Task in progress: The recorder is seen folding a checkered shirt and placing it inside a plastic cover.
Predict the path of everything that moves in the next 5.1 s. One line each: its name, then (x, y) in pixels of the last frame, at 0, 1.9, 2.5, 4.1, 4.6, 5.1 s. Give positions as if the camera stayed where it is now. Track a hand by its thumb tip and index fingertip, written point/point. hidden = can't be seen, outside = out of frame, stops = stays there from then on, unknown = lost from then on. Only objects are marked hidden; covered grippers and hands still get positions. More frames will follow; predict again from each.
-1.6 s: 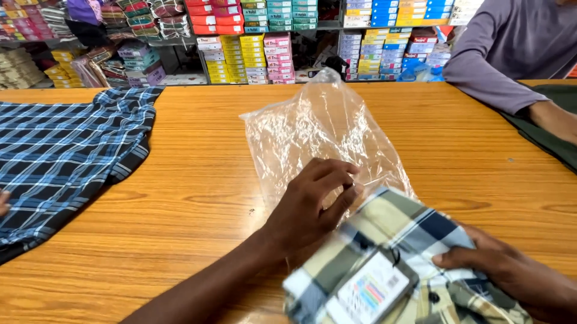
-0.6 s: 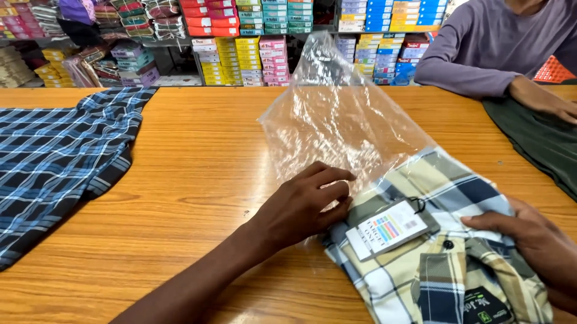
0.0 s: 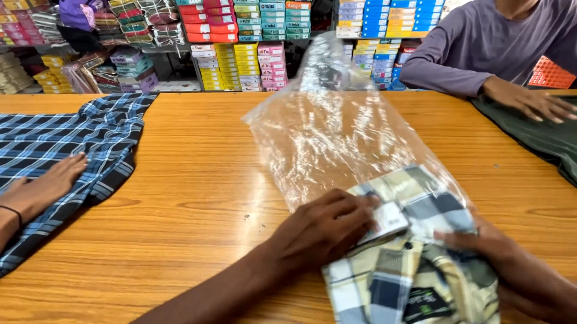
folded beige checkered shirt: (415, 248) (404, 228) (396, 226) (373, 169) (357, 184) (374, 208)
clear plastic bag: (352, 148) (391, 169) (399, 180) (408, 208) (406, 194) (408, 197)
left hand: (366, 227)/(368, 214) (425, 306)/(434, 276) (396, 322)/(422, 302) outside (362, 224)/(360, 193) (366, 225)/(361, 216)
right hand: (443, 235)/(438, 221) (475, 204)/(443, 210) (431, 240)/(457, 219) (412, 275)/(399, 257) unknown

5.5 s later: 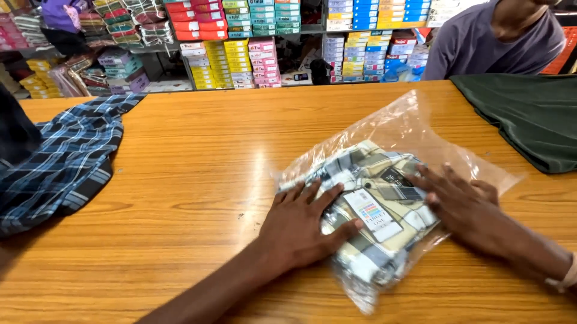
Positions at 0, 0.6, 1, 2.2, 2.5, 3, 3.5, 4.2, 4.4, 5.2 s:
folded beige checkered shirt: (374, 209) (381, 212) (392, 216) (389, 210) (379, 209) stops
clear plastic bag: (392, 193) (391, 190) (388, 198) (387, 197) (371, 192) stops
left hand: (359, 222)/(342, 183) (352, 234)/(349, 195) (359, 227)/(343, 195) (363, 241)/(355, 194) (365, 262)/(373, 206) (367, 265)/(371, 208) (369, 260)/(365, 205) (368, 261)/(364, 206) unknown
right hand: (429, 202)/(413, 172) (391, 298)/(368, 241) (462, 285)/(414, 239) (426, 272)/(391, 214) (408, 262)/(379, 218) (415, 265)/(381, 220) (411, 225)/(391, 188) (412, 227)/(394, 191) (412, 227)/(392, 189) (414, 231)/(399, 193)

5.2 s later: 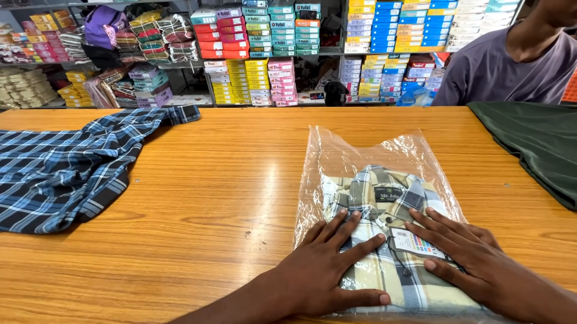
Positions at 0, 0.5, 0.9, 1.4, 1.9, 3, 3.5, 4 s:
folded beige checkered shirt: (395, 240) (395, 241) (396, 242) (393, 242) (393, 242) (386, 216) (394, 220) (397, 221)
clear plastic bag: (388, 225) (389, 225) (388, 226) (386, 227) (387, 227) (358, 229) (356, 229) (373, 243)
left hand: (382, 301)/(380, 239) (383, 300)/(382, 239) (383, 301)/(381, 238) (381, 302)/(378, 239) (381, 298)/(379, 238) (356, 244)/(334, 231) (356, 269)/(359, 219) (357, 267)/(357, 226)
right hand: (431, 265)/(415, 223) (431, 265)/(414, 223) (431, 268)/(415, 224) (427, 319)/(399, 255) (428, 313)/(399, 256) (454, 256)/(436, 239) (426, 282)/(412, 231) (473, 265)/(449, 209)

